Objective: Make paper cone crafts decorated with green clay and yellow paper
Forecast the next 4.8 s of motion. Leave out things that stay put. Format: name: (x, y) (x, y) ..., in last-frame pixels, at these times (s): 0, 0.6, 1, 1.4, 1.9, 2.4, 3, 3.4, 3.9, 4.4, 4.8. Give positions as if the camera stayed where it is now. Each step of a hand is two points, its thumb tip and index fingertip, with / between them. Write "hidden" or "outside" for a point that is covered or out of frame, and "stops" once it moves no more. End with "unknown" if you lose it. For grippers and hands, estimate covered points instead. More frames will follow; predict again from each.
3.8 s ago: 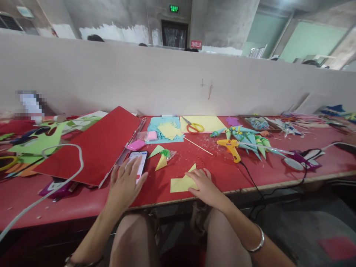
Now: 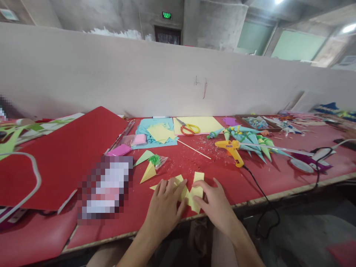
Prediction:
yellow folding paper square: (181, 189) (183, 191) (183, 191) (182, 191) (180, 192) (185, 193) (197, 206) (187, 202) (187, 194) stops
yellow paper strip: (197, 191) (202, 192) (216, 197) (199, 162) (172, 140) (162, 135) hidden hidden hidden hidden hidden
left hand: (183, 198)/(187, 182) (183, 196)/(185, 180) (184, 196)/(184, 179) (184, 196)/(180, 175) (183, 197)/(177, 173) (178, 200)/(183, 174) (189, 209)/(197, 214) (168, 207)/(179, 204) (176, 208)/(181, 210) (175, 207)/(177, 211) (175, 205)/(172, 214)
right hand: (196, 196)/(192, 187) (206, 198)/(197, 201) (221, 198)/(214, 203) (200, 165)/(193, 166) (170, 141)/(170, 139) (171, 138)/(166, 134) (210, 203)/(196, 199) (204, 208)/(193, 201) (203, 200)/(199, 205) (203, 200)/(203, 208) (200, 195)/(205, 206)

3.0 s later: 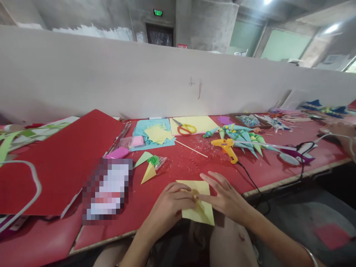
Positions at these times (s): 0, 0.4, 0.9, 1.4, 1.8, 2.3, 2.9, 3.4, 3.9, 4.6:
yellow folding paper square: (196, 202) (188, 199) (187, 192) (186, 193) (186, 193) (186, 193) stops
left hand: (189, 205)/(197, 209) (169, 205)/(180, 201) (177, 204)/(182, 206) (176, 204)/(178, 208) (176, 202)/(174, 211) (175, 198)/(169, 211) (173, 197)/(169, 206) (164, 203)/(176, 194) (162, 203)/(179, 193) (162, 202)/(179, 193)
right hand: (208, 198)/(196, 195) (203, 204)/(193, 198) (202, 196)/(198, 201) (202, 196)/(202, 203) (199, 191)/(204, 201) (198, 185)/(201, 196) (197, 183)/(200, 194) (199, 185)/(199, 190) (193, 189)/(186, 187) (188, 213)/(182, 203)

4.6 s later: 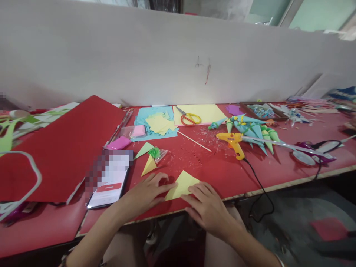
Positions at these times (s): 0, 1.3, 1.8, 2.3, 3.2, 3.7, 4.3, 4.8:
yellow folding paper square: (182, 186) (180, 186) (181, 193) (181, 213) (178, 219) (182, 211) (184, 202) (184, 199)
left hand: (161, 194)/(178, 187) (110, 174)/(127, 159) (178, 215)/(186, 193) (173, 209)/(170, 224) (172, 205)/(170, 217) (156, 199)/(155, 209) (177, 197)/(171, 209) (175, 195)/(169, 212)
right hand: (186, 208)/(181, 197) (188, 211)/(181, 193) (185, 210)/(179, 197) (184, 208)/(179, 211) (176, 203)/(183, 209) (185, 194)/(191, 203) (190, 193)/(189, 196) (196, 185)/(195, 191)

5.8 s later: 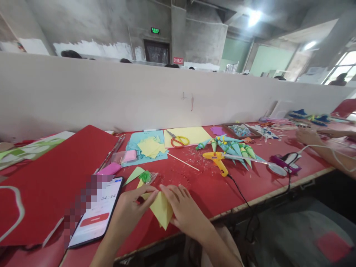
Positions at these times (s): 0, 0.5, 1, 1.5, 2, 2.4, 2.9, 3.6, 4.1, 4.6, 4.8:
yellow folding paper square: (161, 207) (169, 186) (168, 196) (174, 193) (169, 192) (165, 189) (163, 188) (167, 183) (166, 186) (165, 190) (167, 189)
left hand: (158, 192)/(157, 194) (153, 180)/(153, 167) (167, 201)/(171, 180) (165, 194)/(169, 198) (157, 192)/(155, 207) (150, 188)/(153, 207) (162, 193)/(159, 200) (165, 191)/(166, 196) (165, 195)/(166, 200) (161, 195)/(161, 197) (163, 195)/(161, 202)
right hand: (168, 214)/(160, 186) (161, 212)/(166, 175) (160, 228)/(166, 178) (181, 182)/(175, 184) (187, 186)/(180, 175) (181, 189)/(181, 194) (176, 189)/(178, 198) (168, 190)/(165, 194) (167, 192)/(165, 196) (165, 196)/(161, 199) (164, 198)/(162, 198)

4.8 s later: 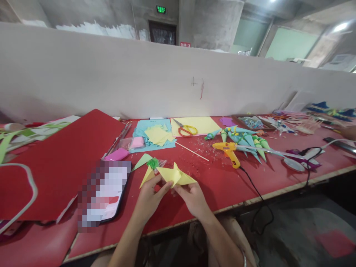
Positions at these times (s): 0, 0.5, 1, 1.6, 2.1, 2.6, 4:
yellow folding paper square: (176, 177) (175, 179) (172, 185) (171, 182) (172, 181) (173, 182) (174, 185)
left hand: (172, 182)/(170, 189) (170, 185)/(170, 190) (174, 186)/(175, 189) (174, 184)/(176, 184) (175, 182)/(174, 182) (177, 183)/(174, 185) (176, 182)/(176, 190)
right hand: (173, 185)/(170, 185) (171, 187)/(167, 180) (170, 194)/(162, 188) (179, 180)/(176, 182) (181, 178)/(183, 170) (183, 177)/(185, 189) (181, 178)/(180, 189)

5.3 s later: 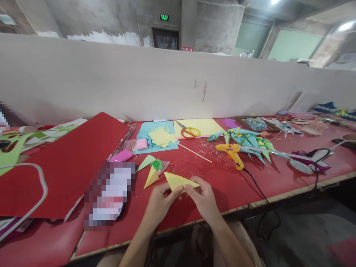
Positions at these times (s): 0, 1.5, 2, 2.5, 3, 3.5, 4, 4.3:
yellow folding paper square: (179, 182) (182, 191) (183, 193) (183, 190) (175, 182) (178, 186) (186, 186) (186, 187)
left hand: (182, 187)/(181, 197) (178, 184)/(175, 210) (179, 187)/(177, 219) (177, 184)/(178, 210) (170, 181)/(170, 197) (173, 184)/(169, 196) (182, 188)/(178, 206) (181, 186)/(176, 207)
right hand: (184, 184)/(187, 191) (183, 189)/(189, 200) (182, 188)/(183, 207) (184, 186)/(181, 198) (182, 193)/(177, 185) (180, 194)/(177, 191) (185, 184)/(185, 185) (189, 183)/(191, 170)

